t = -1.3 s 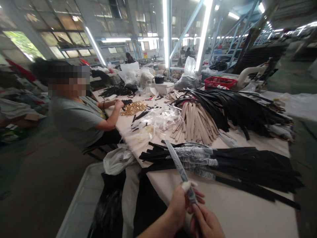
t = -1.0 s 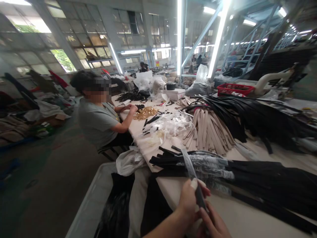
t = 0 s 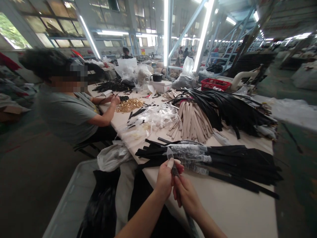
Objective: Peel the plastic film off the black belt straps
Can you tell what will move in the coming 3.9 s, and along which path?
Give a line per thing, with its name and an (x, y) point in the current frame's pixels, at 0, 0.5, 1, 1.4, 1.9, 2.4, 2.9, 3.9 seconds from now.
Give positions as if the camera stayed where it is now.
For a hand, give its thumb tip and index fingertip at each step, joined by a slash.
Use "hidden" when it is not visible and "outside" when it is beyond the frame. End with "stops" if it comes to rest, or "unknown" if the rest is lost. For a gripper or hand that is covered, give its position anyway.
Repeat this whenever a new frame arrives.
black belt strap: (184, 205) (188, 213) (189, 213) (189, 214) (190, 216) (192, 218) (193, 216) (186, 200)
clear plastic film sleeve: (173, 165) (175, 164) (175, 162) (175, 166) (174, 169) (176, 171) (177, 173) (181, 184)
left hand: (174, 160)/(179, 164) (175, 161)/(181, 163) (175, 163)/(179, 165) (174, 161)/(178, 162) (172, 162)/(174, 162) (176, 169)/(178, 168) (176, 169)/(177, 171) (173, 145)/(173, 147)
right hand: (176, 176)/(173, 186) (176, 175)/(173, 186) (177, 176)/(175, 187) (177, 176)/(174, 186) (176, 178)/(174, 188) (177, 179)/(175, 188) (177, 178)/(175, 187) (174, 157)/(172, 163)

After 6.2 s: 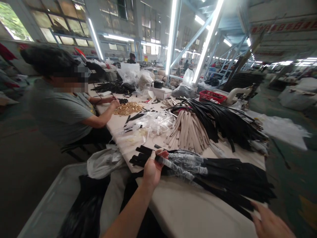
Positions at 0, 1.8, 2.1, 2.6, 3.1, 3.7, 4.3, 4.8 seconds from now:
black belt strap: hidden hidden hidden hidden (185, 214) (193, 232) outside outside
clear plastic film sleeve: hidden hidden hidden (131, 145) (167, 162) (169, 168) (169, 168) (164, 163)
left hand: (155, 152)/(161, 150) (181, 189)/(181, 192) (181, 190)/(182, 196) (129, 151)/(130, 149) (173, 164)/(172, 163) (177, 174)/(175, 174) stops

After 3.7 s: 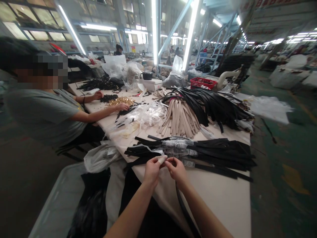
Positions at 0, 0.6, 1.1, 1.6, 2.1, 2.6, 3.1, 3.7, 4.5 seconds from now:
black belt strap: (181, 202) (183, 208) (185, 206) (188, 206) (188, 205) (186, 204) (187, 201) (184, 198) (183, 205)
clear plastic film sleeve: (158, 153) (160, 154) (154, 150) (158, 149) (158, 148) (161, 149) (159, 148) (161, 145) (160, 143)
left hand: (166, 158)/(165, 158) (166, 159)/(167, 158) (167, 157)/(167, 157) (170, 157)/(169, 165) (169, 157)/(168, 165) (171, 162)/(170, 168) (168, 160)/(168, 163) (165, 149)/(170, 152) (164, 152)/(170, 155)
right hand: (166, 162)/(167, 162) (171, 159)/(170, 162) (172, 160)/(168, 165) (167, 165)/(166, 169) (167, 164)/(164, 169) (165, 170)/(164, 172) (169, 167)/(167, 173) (172, 170)/(168, 175) (170, 175)/(166, 182)

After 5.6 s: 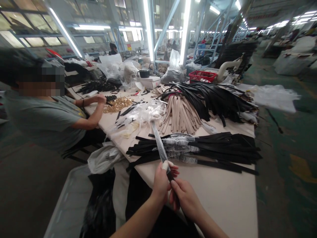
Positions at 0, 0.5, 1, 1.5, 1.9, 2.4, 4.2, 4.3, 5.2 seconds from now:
black belt strap: (176, 197) (178, 201) (176, 200) (175, 197) (174, 192) (180, 190) hidden hidden hidden
clear plastic film sleeve: (160, 145) (163, 150) (164, 152) (163, 158) (162, 156) (181, 212) hidden hidden hidden
bundle of sleeved black straps: (192, 147) (192, 147) (192, 147) (192, 147) (192, 147) (192, 147) (190, 148) (190, 148) (179, 154)
left hand: (168, 163)/(171, 166) (173, 171)/(177, 175) (171, 172)/(176, 176) (169, 170)/(173, 169) (166, 163)/(170, 164) (174, 175)/(179, 178) (184, 148)/(185, 136) (184, 151)/(185, 137) (152, 164)/(162, 141)
right hand: (171, 180)/(169, 192) (173, 182)/(172, 196) (173, 182)/(171, 194) (171, 184)/(170, 196) (171, 185)/(168, 197) (163, 147)/(162, 153) (213, 108)/(215, 107) (211, 108)/(213, 107) (217, 176)/(205, 144)

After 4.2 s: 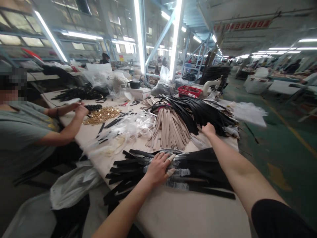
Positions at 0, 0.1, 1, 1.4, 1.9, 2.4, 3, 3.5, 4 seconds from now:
bundle of sleeved black straps: (181, 171) (181, 170) (169, 176) (169, 168) (170, 178) (117, 218) outside outside hidden
left hand: (175, 170)/(175, 156) (175, 174)/(175, 157) (138, 191)/(151, 160) (139, 177)/(151, 160) (142, 180)/(147, 172) outside outside outside unknown
right hand: (201, 124)/(203, 122) (200, 124)/(201, 122) (211, 201)/(196, 163) (207, 183)/(197, 167) (211, 190)/(202, 181) (164, 175)/(153, 175) outside (100, 204)/(94, 201) (192, 146)/(192, 145)

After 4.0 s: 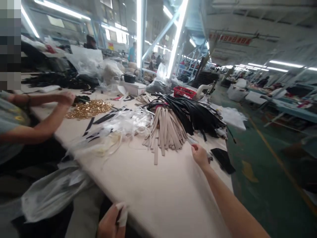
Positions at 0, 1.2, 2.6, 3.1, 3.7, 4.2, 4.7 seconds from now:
black belt strap: hidden (198, 163) (193, 187) (195, 191) (199, 196) stops
clear plastic film sleeve: hidden (151, 149) (159, 148) (155, 145) (155, 145) (154, 144) (156, 147)
right hand: (192, 145)/(191, 145) (192, 136)/(188, 139) (161, 151)/(163, 154) unknown

